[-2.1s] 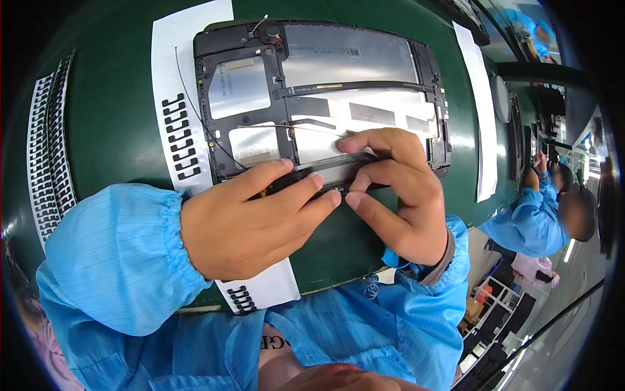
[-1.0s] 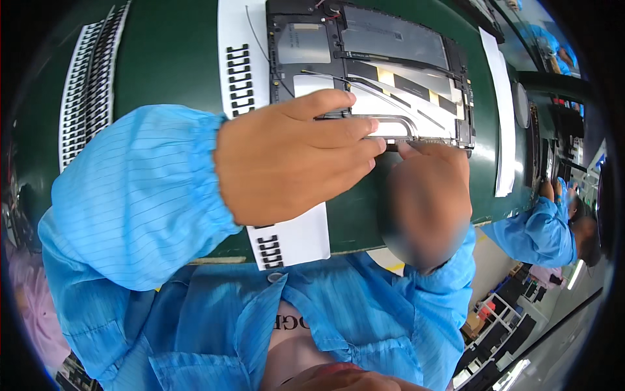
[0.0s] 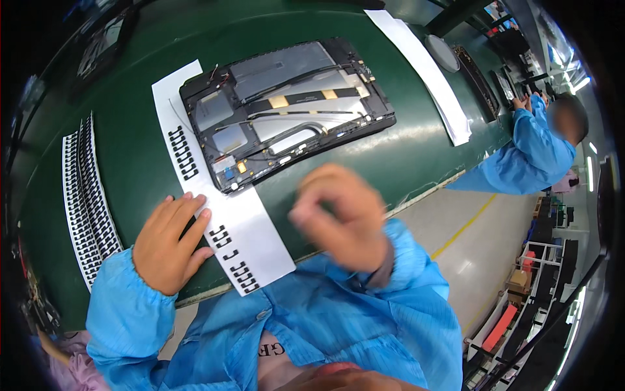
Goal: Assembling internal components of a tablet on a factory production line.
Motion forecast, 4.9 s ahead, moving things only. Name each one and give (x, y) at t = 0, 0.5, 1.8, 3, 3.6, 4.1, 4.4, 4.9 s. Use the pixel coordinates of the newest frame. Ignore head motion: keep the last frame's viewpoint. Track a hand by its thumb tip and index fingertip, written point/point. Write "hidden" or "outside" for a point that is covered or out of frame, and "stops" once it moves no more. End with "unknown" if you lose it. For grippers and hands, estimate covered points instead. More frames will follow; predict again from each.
open black tablet chassis: (285, 109) (288, 102) (293, 105) (279, 110) (266, 35) (127, 39) (121, 44) (103, 63)
open black tablet chassis: hidden hidden hidden outside outside outside outside (220, 1)
left hand: (203, 252)/(207, 212) (311, 183)/(335, 156) (332, 179)/(339, 157) (219, 246)/(192, 191) (236, 237)/(194, 167) (121, 62)/(126, 64) (85, 83)/(78, 87) (185, 21)/(164, 22)
right hand: (297, 211)/(303, 207) (369, 137)/(370, 133) (373, 151)/(374, 135) (386, 86)/(381, 77) (380, 25)/(355, 11) (128, 49)/(142, 38) (192, 35)/(190, 29) outside

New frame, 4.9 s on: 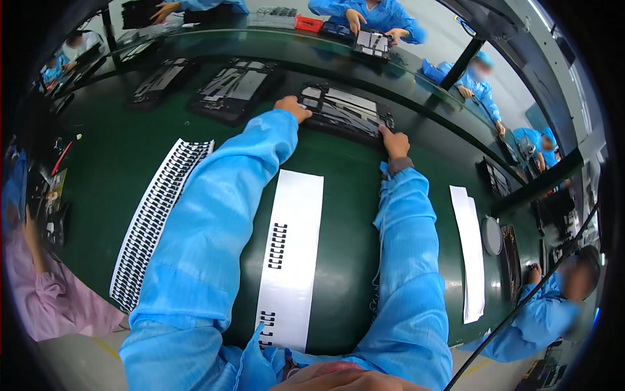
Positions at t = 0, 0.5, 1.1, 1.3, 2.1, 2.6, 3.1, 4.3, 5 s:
open black tablet chassis: (344, 112) (401, 170) (352, 252) (352, 252) (352, 252) (361, 248) (359, 248) (360, 249) (358, 259)
left hand: (310, 113)/(293, 98) (269, 231)/(289, 204) (273, 292)/(289, 268) (281, 286)/(294, 262) (278, 286)/(299, 264) (312, 301)/(330, 294) (312, 302)/(328, 296) (323, 309)/(343, 304) (266, 308)/(286, 286)
right hand: (381, 126)/(393, 136) (461, 214)/(459, 198) (375, 261)/(377, 250) (308, 245)/(308, 239) (403, 285)/(399, 285) (370, 299)/(373, 296) (367, 298)/(370, 296) (369, 305)/(368, 295) (295, 335)/(297, 330)

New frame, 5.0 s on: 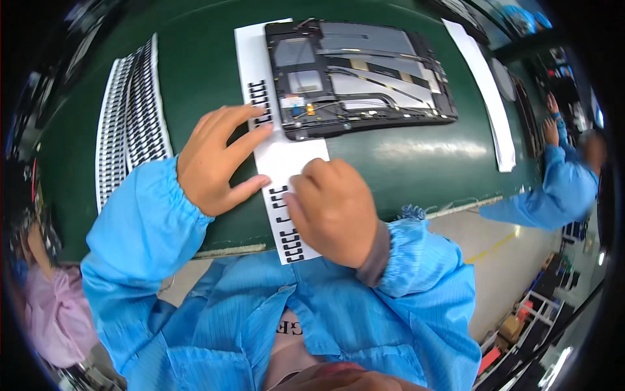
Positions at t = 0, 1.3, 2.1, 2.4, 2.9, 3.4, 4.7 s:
open black tablet chassis: (359, 76) (378, 70) (382, 66) (389, 65) (391, 66) (389, 64) (373, 78)
left hand: (259, 175)/(274, 132) (357, 148)/(374, 138) (397, 148)/(415, 135) (395, 145)/(412, 133) (393, 143)/(411, 135) (394, 144)/(411, 136) (279, 187)/(262, 136)
right hand: (304, 200)/(305, 191) (437, 138)/(440, 130) (436, 138)/(438, 131) (441, 143)/(448, 128) (435, 143)/(443, 127) (435, 143)/(439, 129) (448, 74)/(432, 69)

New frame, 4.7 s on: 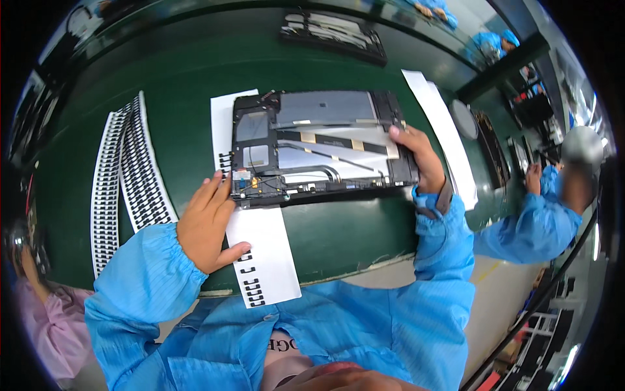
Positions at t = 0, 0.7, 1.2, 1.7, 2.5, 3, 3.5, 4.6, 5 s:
open black tablet chassis: (322, 145) (211, 45) (154, 49) (154, 49) (154, 49) (154, 49) hidden hidden hidden
open black tablet chassis: (332, 34) (332, 34) (332, 34) (332, 34) (332, 34) (277, 35) (322, 33) (340, 140) (340, 140)
sheet full of black stickers: (107, 191) (107, 191) (107, 191) (117, 185) (160, 146) stops
small black sticker: hidden hidden hidden hidden hidden hidden hidden (255, 141) (265, 116)
left hand: (245, 244)/(230, 200) (268, 242)/(262, 193) (169, 233)/(145, 195) (113, 205)/(107, 189) (175, 212)/(172, 157) (239, 36)/(215, 32) (227, 46)/(224, 18) (256, 204)/(262, 163) (250, 203)/(260, 162)
right hand: (394, 129)/(383, 126) (236, 43)/(242, 43) (242, 144)/(228, 117) (282, 213)/(266, 178) (287, 157)/(283, 128) (317, 39)/(334, 48) (402, 54)/(394, 45) (266, 138)/(265, 135) (279, 119)/(279, 116)

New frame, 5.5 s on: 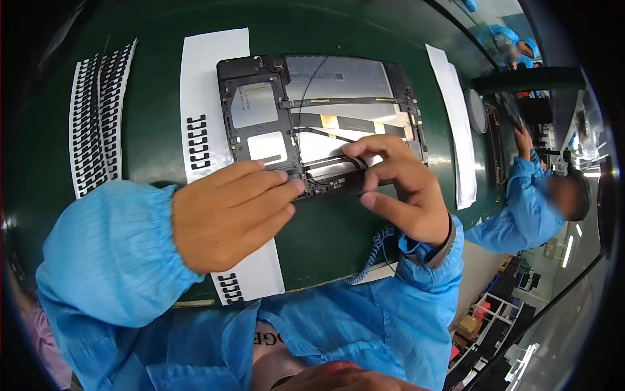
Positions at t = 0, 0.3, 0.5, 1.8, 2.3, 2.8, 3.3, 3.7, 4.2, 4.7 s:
open black tablet chassis: (322, 122) (319, 123) (315, 125) (315, 127) (321, 119) (331, 130) (331, 130) (331, 130) (330, 113) (337, 111)
left hand: (255, 220)/(283, 205) (273, 214)/(296, 203) (271, 219)/(294, 206) (293, 224)/(310, 213) (303, 210)/(328, 198) (205, 247)/(236, 216) (208, 242)/(231, 212) (186, 253)/(217, 222) (326, 202)/(363, 186) (336, 195)/(354, 182)
right hand: (368, 197)/(371, 190) (353, 194)/(354, 188) (356, 195)/(353, 187) (353, 200)/(352, 185) (358, 207)/(353, 187) (242, 264)/(244, 259) (234, 256)/(236, 257) (395, 221)/(399, 216) (400, 180)/(402, 175) (399, 180)/(399, 176)

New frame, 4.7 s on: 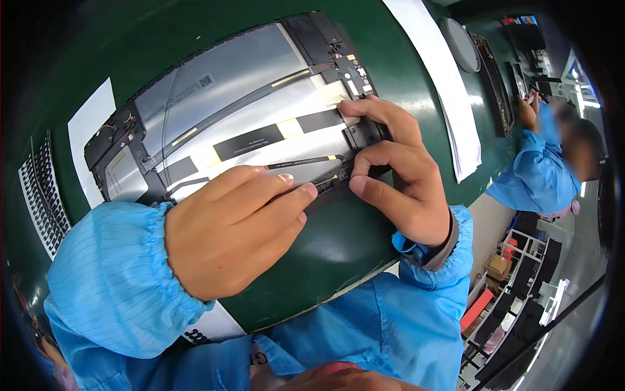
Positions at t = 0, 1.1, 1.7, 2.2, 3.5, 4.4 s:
open black tablet chassis: (239, 122) (256, 119) (235, 129) hidden hidden hidden
left hand: (271, 236)/(290, 214) (292, 235)/(315, 210) (269, 231)/(327, 197) (181, 281)/(143, 233) (182, 295)/(162, 253) unknown
right hand: (360, 185)/(360, 180) (363, 189)/(364, 174) (357, 173)/(360, 161) (391, 92)/(384, 76) outside outside

